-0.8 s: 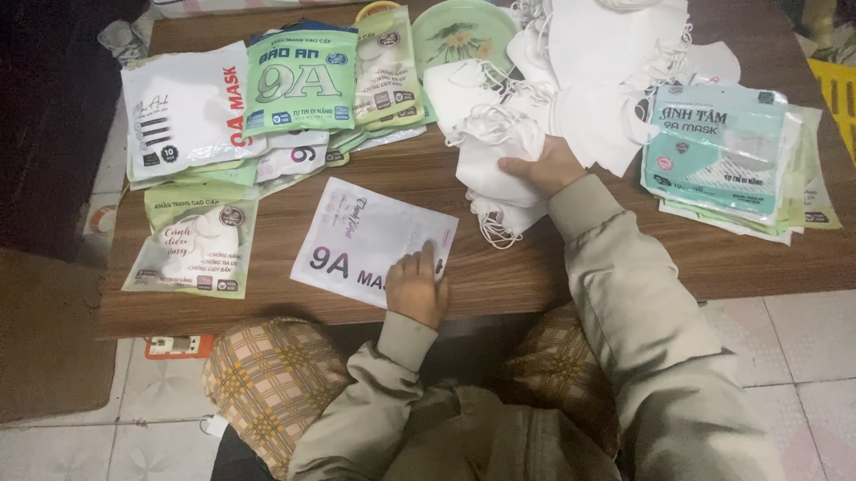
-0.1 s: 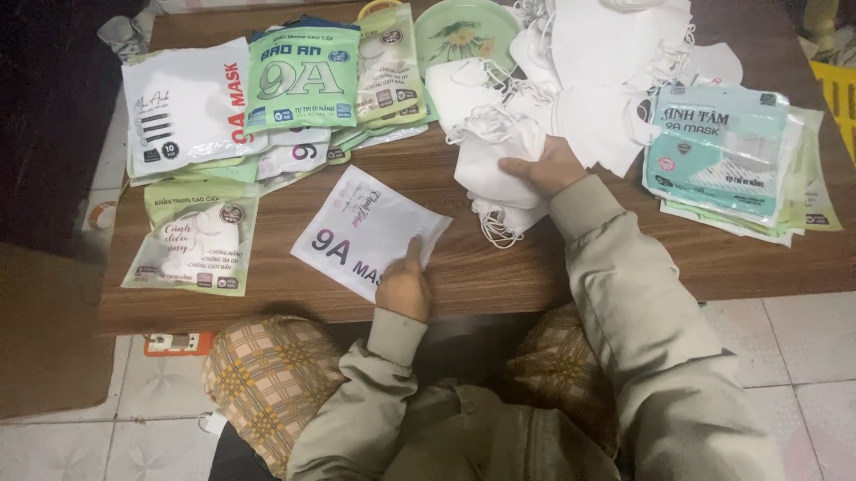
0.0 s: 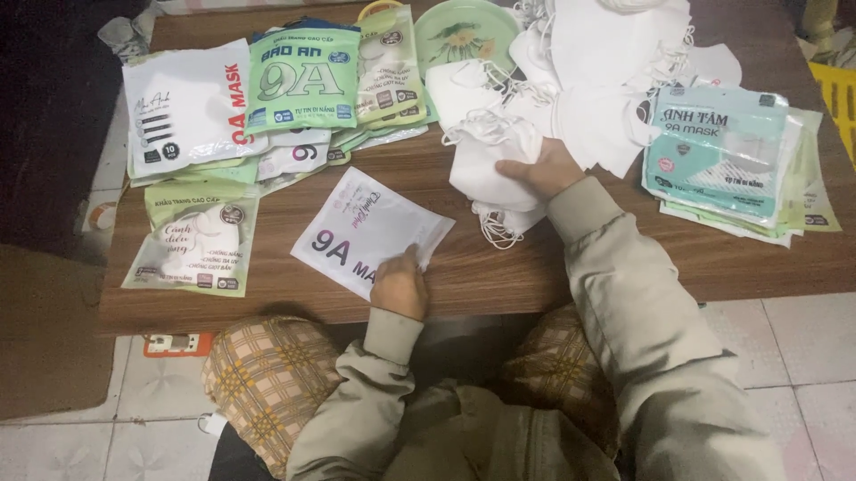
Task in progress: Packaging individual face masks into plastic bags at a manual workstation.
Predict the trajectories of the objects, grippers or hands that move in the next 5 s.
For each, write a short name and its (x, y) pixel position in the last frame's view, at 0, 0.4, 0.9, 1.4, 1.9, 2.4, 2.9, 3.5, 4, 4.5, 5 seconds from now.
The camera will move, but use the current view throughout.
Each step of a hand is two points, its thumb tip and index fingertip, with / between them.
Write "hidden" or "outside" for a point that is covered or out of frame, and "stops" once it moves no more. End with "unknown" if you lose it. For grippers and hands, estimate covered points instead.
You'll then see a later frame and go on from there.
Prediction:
white 9A MASK plastic bag with pink lettering: (370, 235) (373, 262) (363, 263) (354, 257) (363, 257) (425, 273) (422, 254) (305, 168) (259, 87) stops
bunch of white face masks: (494, 166) (438, 224) (424, 248) (420, 247) (405, 240) hidden hidden hidden hidden hidden hidden
small stack of white face masks: (510, 220) (510, 220) (510, 220) (510, 220) (510, 220) (510, 220) (510, 220) (510, 220) (510, 220) (512, 190) (491, 204)
left hand: (416, 272)/(414, 245) (427, 262)/(423, 277) (405, 253)/(409, 252) (391, 254)/(394, 242) (413, 264)/(408, 241) (408, 259)/(394, 244) (373, 250)/(366, 249) (244, 303)/(180, 322) (281, 292)/(234, 279) (383, 263)/(374, 245) (432, 253)/(435, 240)
right hand: (496, 167)/(508, 150) (443, 233)/(439, 203) (432, 245)/(428, 237) (429, 254)/(442, 237) (415, 265)/(414, 263) (448, 225)/(447, 221) (470, 174)/(474, 167) (322, 203)/(333, 187) (339, 96)/(351, 53) (529, 195)/(553, 161) (501, 218)/(512, 182)

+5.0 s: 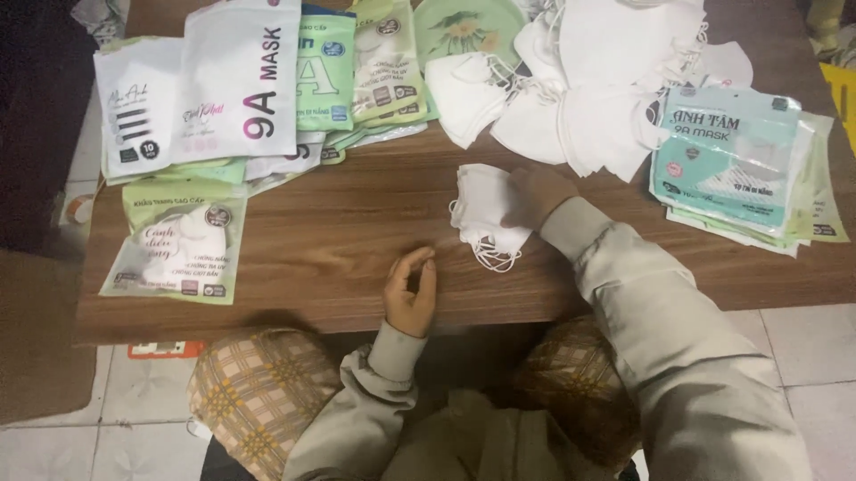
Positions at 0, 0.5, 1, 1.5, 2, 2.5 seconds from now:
single white folded face mask: hidden hidden (473, 217) (442, 265) (445, 273) (447, 275)
left hand: (430, 263)/(434, 250) (432, 262)/(436, 251) (417, 256)/(413, 239) (408, 257)/(419, 249) stops
right hand: (498, 221)/(510, 184) (506, 218)/(508, 177) (481, 210)/(479, 198) (467, 218)/(468, 205) (497, 211)/(504, 172) (498, 208)/(503, 173)

